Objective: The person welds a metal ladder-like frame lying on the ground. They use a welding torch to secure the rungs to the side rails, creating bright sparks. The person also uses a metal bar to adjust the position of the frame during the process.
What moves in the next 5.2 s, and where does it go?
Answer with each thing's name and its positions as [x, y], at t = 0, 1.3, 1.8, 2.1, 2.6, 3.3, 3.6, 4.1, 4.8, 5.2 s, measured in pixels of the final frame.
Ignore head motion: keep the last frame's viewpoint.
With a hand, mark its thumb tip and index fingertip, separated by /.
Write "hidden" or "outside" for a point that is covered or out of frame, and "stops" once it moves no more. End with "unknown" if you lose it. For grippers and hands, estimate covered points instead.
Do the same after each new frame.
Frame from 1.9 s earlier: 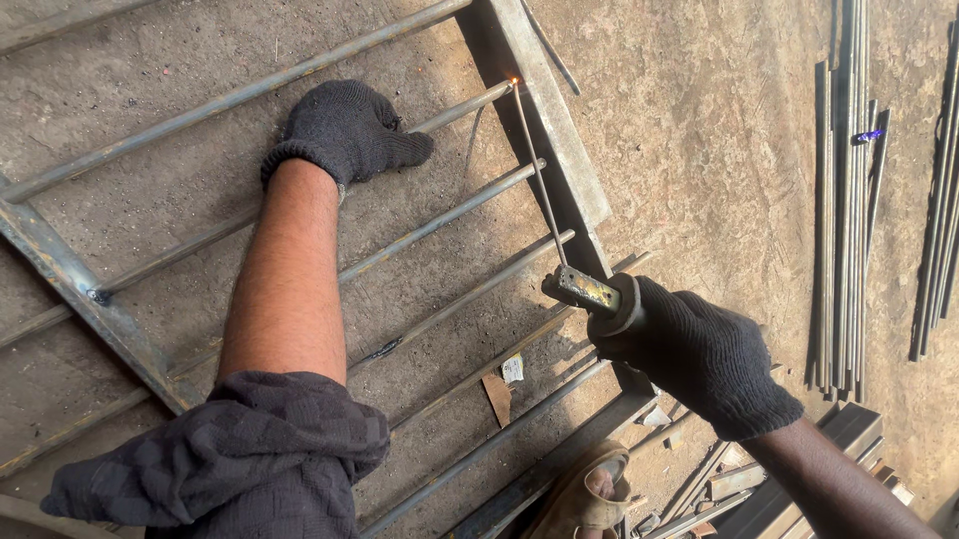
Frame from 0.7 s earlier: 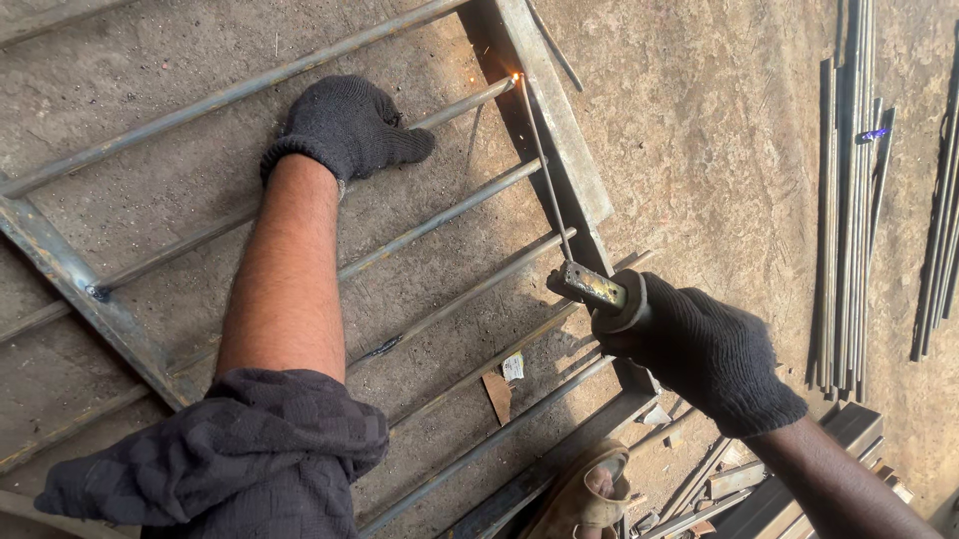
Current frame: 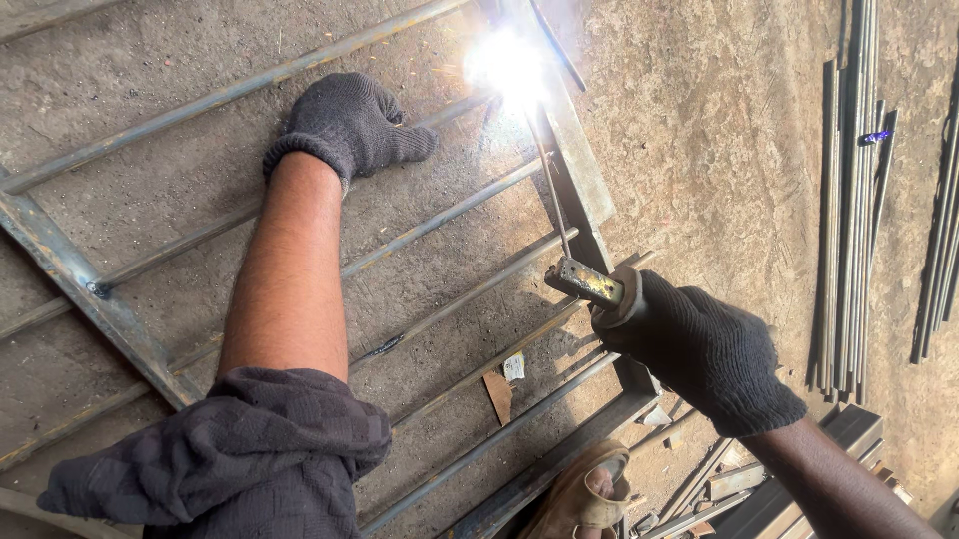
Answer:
welding electrode holder with rod: [617, 295] [637, 287] [649, 291] [633, 292] [630, 289] [625, 300] [625, 296] [630, 287] [631, 284] [708, 279]
right hand: [618, 340]/[625, 282] [626, 339]/[636, 279] [635, 336]/[643, 276] [628, 336]/[635, 277] [623, 331]/[626, 275] [617, 343]/[623, 283] [619, 341]/[627, 281] [621, 338]/[632, 277] [627, 336]/[634, 279] [679, 329]/[677, 272]

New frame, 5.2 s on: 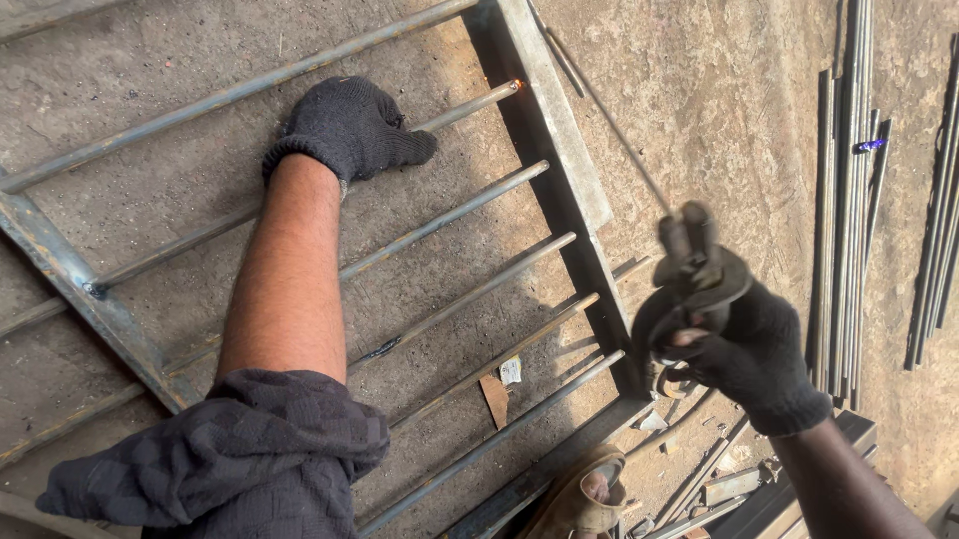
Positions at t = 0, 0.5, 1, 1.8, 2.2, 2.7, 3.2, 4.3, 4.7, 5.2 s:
welding electrode holder with rod: [704, 284] [626, 293] [631, 287] [641, 284] [652, 272] [674, 263] [611, 295] [667, 256] [574, 296] [570, 281]
right hand: [675, 334]/[674, 277] [619, 344]/[626, 284] [622, 340]/[629, 279] [629, 340]/[639, 282] [644, 329]/[652, 280] [661, 319]/[657, 290] [603, 332]/[608, 278] [647, 312]/[647, 279] [588, 325]/[589, 285] [587, 321]/[586, 272]

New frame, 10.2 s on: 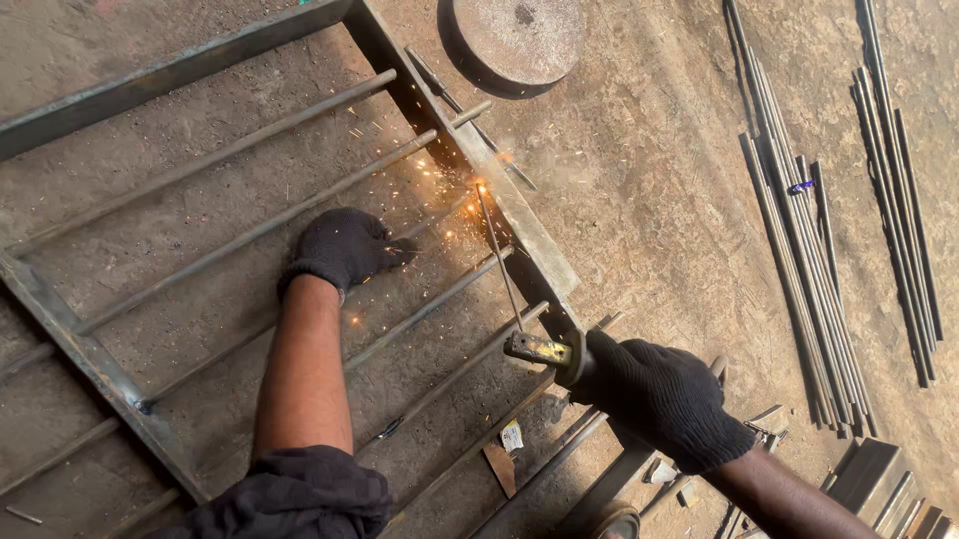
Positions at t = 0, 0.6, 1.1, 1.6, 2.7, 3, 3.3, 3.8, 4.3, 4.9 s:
right hand: [576, 384]/[582, 355] [585, 394]/[581, 349] [589, 387]/[581, 341] [569, 386]/[576, 352] [576, 384]/[581, 348] [580, 383]/[581, 343] [583, 389]/[576, 343] [583, 385]/[578, 339] [569, 377]/[568, 352] [587, 382]/[581, 331]

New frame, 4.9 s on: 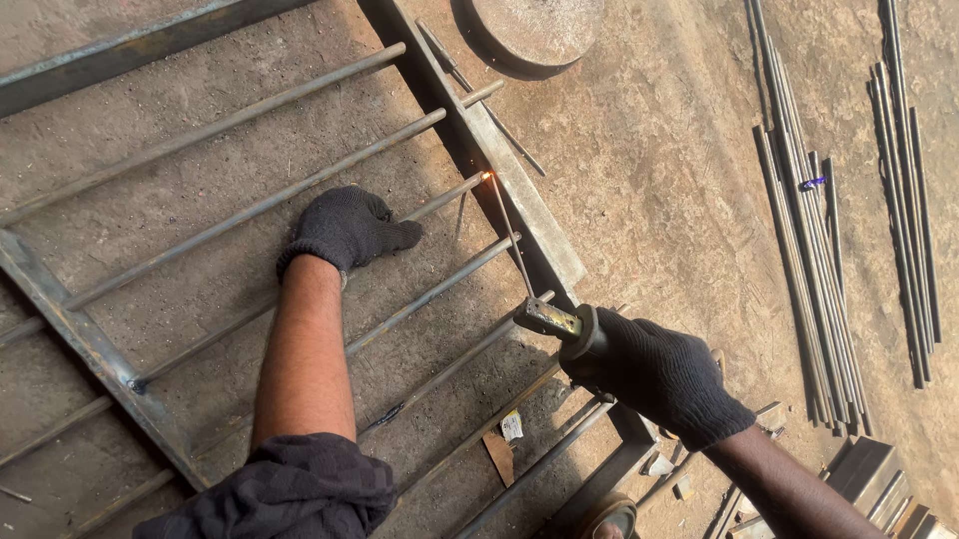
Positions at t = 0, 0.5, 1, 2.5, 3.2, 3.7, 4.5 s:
welding electrode holder with rod: [580, 329] [577, 326] [575, 330] [572, 327] [576, 326] [572, 325] [688, 241]
right hand: [588, 372]/[583, 322] [581, 371]/[578, 316] [576, 373]/[579, 330] [578, 369]/[574, 323] [582, 368]/[578, 317] [572, 367]/[574, 323] [663, 269]/[682, 252]

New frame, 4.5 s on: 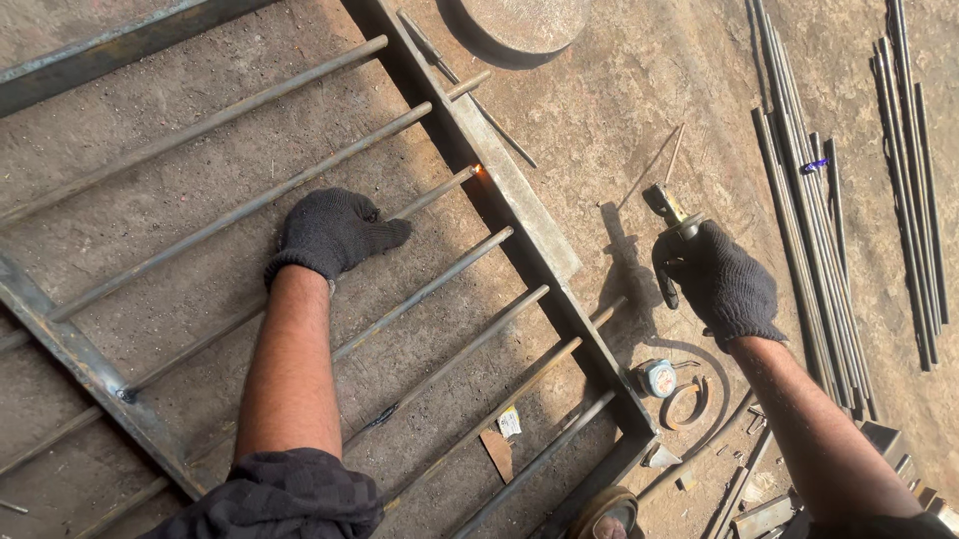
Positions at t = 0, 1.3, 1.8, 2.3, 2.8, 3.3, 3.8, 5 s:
welding electrode holder with rod: [686, 229] [663, 240] [663, 240] [663, 240] [675, 240] [686, 240] [547, 274] [504, 248]
left hand: [418, 236]/[377, 223] [412, 224]/[306, 125] [411, 227]/[304, 126] [344, 166]/[283, 127] [344, 173]/[289, 154] [351, 181]/[291, 160] stops
right hand: [661, 258]/[680, 240] [653, 436]/[666, 375] [621, 400]/[601, 357] [632, 401]/[633, 350] [675, 295]/[703, 262] [658, 282]/[693, 251] [569, 316]/[565, 254] [516, 280]/[512, 228]

